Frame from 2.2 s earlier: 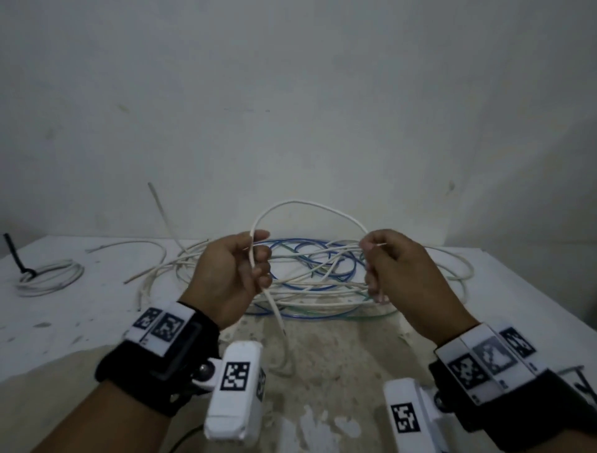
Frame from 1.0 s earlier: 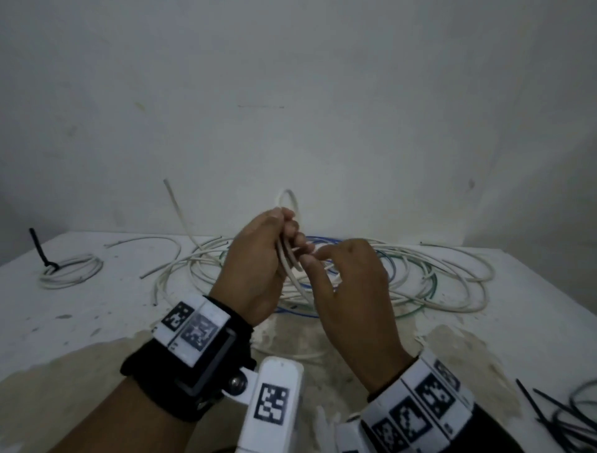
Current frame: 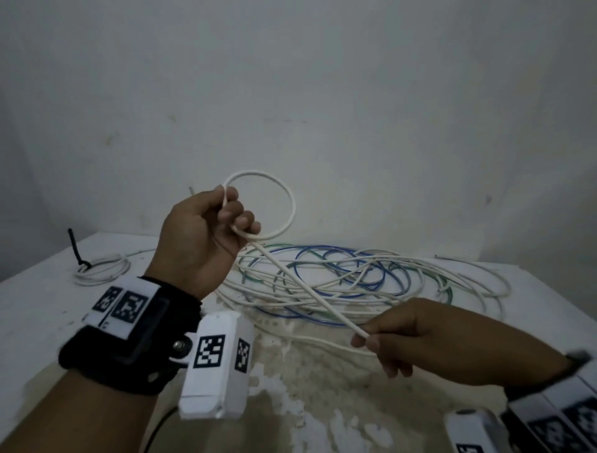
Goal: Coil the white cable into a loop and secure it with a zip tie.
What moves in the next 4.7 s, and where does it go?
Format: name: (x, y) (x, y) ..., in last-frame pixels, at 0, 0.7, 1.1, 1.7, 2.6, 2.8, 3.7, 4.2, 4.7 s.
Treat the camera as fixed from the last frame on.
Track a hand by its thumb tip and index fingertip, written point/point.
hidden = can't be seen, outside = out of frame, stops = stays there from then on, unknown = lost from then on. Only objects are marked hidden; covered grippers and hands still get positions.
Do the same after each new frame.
white cable: (258, 224) (285, 280) (294, 241) (258, 231) (286, 237) (282, 238) (188, 183) (118, 268) (144, 294)
left hand: (225, 189)/(232, 195) (257, 248)/(258, 269) (268, 226)/(283, 243) (229, 198)/(241, 218) (273, 228)/(290, 248) (265, 216)/(292, 240) (134, 144)/(147, 161) (59, 212)/(64, 241) (77, 251)/(87, 280)
right hand: (357, 337)/(351, 352) (368, 207)/(401, 237) (340, 183)/(332, 192) (380, 188)/(403, 194) (295, 236)/(301, 257) (277, 247)/(282, 263) (238, 292)/(263, 303) (244, 373)/(290, 392) (314, 256)/(344, 282)

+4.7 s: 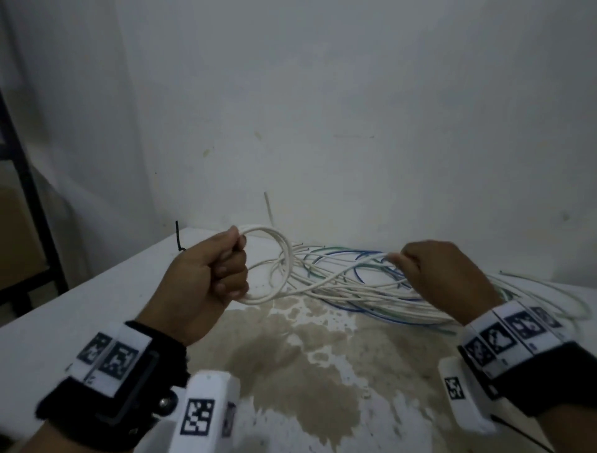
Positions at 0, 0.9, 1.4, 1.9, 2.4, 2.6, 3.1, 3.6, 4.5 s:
white cable: (263, 265) (336, 250) (340, 251) (353, 275) (362, 270) (361, 275) (383, 281) (413, 231) (470, 249)
left hand: (234, 229)/(239, 248) (325, 225)/(347, 246) (327, 226)/(332, 241) (341, 220)/(353, 253) (353, 218)/(355, 240) (348, 224)/(356, 235) (374, 232)/(373, 239) (371, 243)/(369, 263) (375, 314)/(399, 324)
right hand: (387, 252)/(413, 276) (331, 261)/(327, 267) (345, 278)/(356, 284) (372, 255)/(367, 270) (370, 239)/(362, 248) (375, 247)/(370, 255) (382, 241)/(386, 263) (442, 198)/(436, 206) (494, 225)/(494, 226)

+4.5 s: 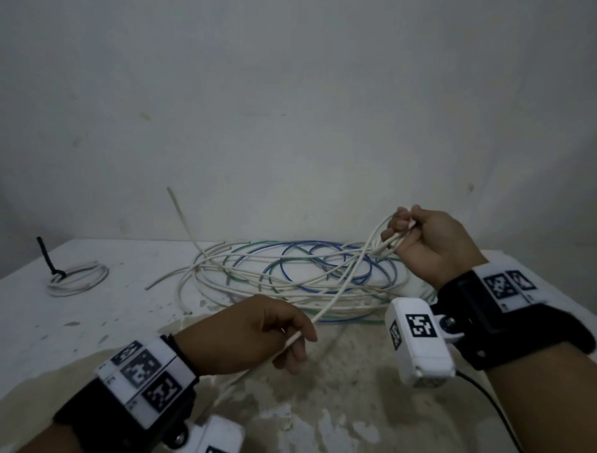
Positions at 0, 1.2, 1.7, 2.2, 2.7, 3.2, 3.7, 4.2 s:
white cable: (384, 239) (371, 255) (364, 255) (345, 274) (316, 294) (321, 287) (317, 298) (320, 304)
left hand: (285, 333)/(313, 343) (275, 299)/(284, 289) (277, 282)/(275, 309) (320, 288)/(320, 295) (304, 224)/(299, 233) (297, 246)/(317, 267) (299, 257)/(299, 270) (303, 252)/(302, 247)
right hand: (408, 207)/(407, 209) (382, 227)/(373, 227) (381, 228)/(377, 226) (358, 236)/(352, 241) (316, 269)/(306, 280) (339, 254)/(322, 264) (339, 264)/(322, 276) (336, 263)/(335, 290)

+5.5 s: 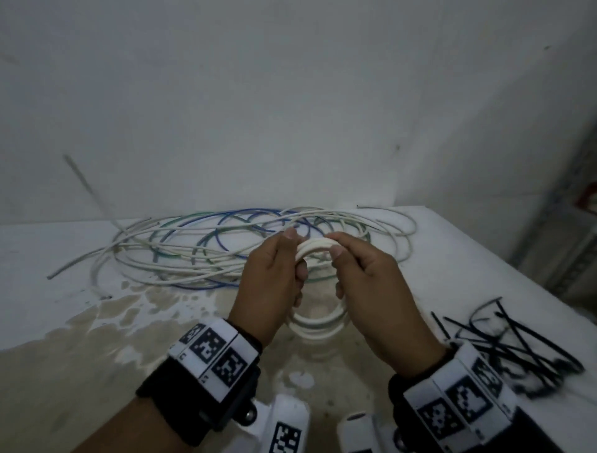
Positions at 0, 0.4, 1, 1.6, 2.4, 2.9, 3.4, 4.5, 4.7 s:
white cable: (317, 288) (374, 333) (340, 325) (330, 327) (270, 286) (264, 294) (271, 302) (275, 311) (275, 312)
black zip tie: hidden hidden hidden hidden (297, 298) (252, 257) (250, 254) (285, 268) (286, 269)
left hand: (295, 228)/(314, 255) (366, 283)/(371, 292) (319, 282)/(338, 282) (312, 284)/(308, 298) (244, 257)/(258, 247) (255, 258)/(270, 256) (258, 266)/(270, 270) (275, 265)/(285, 269) (275, 267)/(285, 275)
right hand: (333, 242)/(317, 235) (390, 283)/(373, 279) (454, 303)/(472, 323) (498, 374)/(512, 366) (319, 316)/(319, 336) (265, 274)/(261, 297) (264, 271)/(258, 274) (292, 251)/(288, 242) (290, 253)/(285, 246)

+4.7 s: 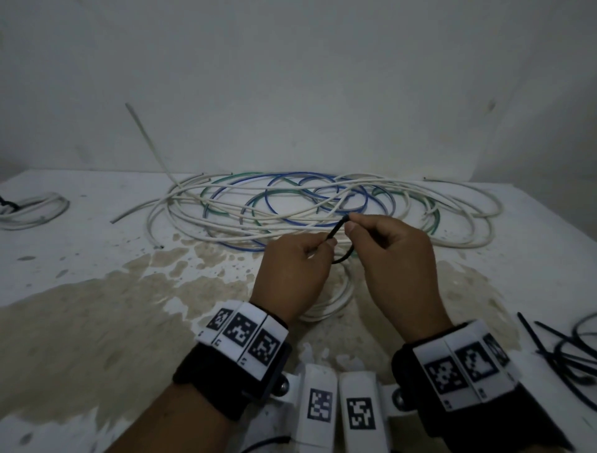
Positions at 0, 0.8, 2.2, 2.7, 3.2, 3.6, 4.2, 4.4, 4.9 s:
white cable: (326, 285) (331, 286) (347, 285) (345, 279) (342, 288) (337, 291) (348, 298) (349, 299) (339, 299)
black zip tie: (342, 239) (347, 250) (363, 233) (364, 220) (355, 231) (350, 231) (354, 237) (358, 229) (352, 237)
left hand: (330, 235)/(340, 246) (337, 241)/(349, 240) (354, 248)/(363, 269) (337, 228)/(344, 247) (343, 232)/(350, 241) (339, 243)/(345, 242) (336, 246)/(339, 252) (347, 245)/(351, 243) (342, 252)/(344, 269)
right hand: (350, 221)/(345, 212) (347, 226)/(345, 228) (349, 237)/(355, 255) (357, 216)/(355, 231) (349, 228)/(348, 236) (350, 222)/(350, 228) (347, 235)/(341, 242) (349, 234)/(346, 238) (349, 239)/(338, 241)

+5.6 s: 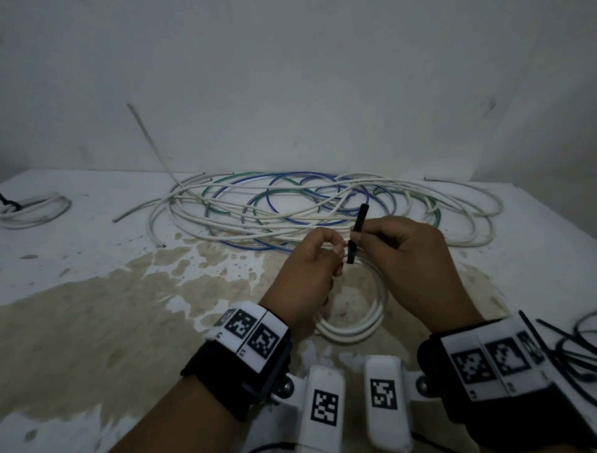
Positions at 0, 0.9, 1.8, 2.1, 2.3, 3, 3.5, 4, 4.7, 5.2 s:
white cable: (350, 298) (345, 277) (159, 273) (70, 250) (34, 224) (26, 194) (22, 203) (21, 204) (27, 200) (27, 200)
black zip tie: (357, 232) (330, 209) (198, 212) (98, 190) (41, 167) (21, 153) (11, 171) (10, 170) (24, 169) (24, 169)
left hand: (340, 246)/(346, 252) (323, 233)/(339, 230) (127, 243)/(153, 238) (26, 229)/(43, 223) outside/(3, 205) outside outside outside (12, 199)/(8, 182) (243, 229)/(242, 222)
right hand: (352, 233)/(347, 230) (364, 230)/(352, 242) (173, 246)/(171, 243) (82, 225)/(85, 238) (52, 220)/(46, 227) (50, 190)/(43, 193) (55, 197)/(58, 201) (50, 190)/(58, 202) (204, 225)/(212, 246) (355, 231)/(364, 244)

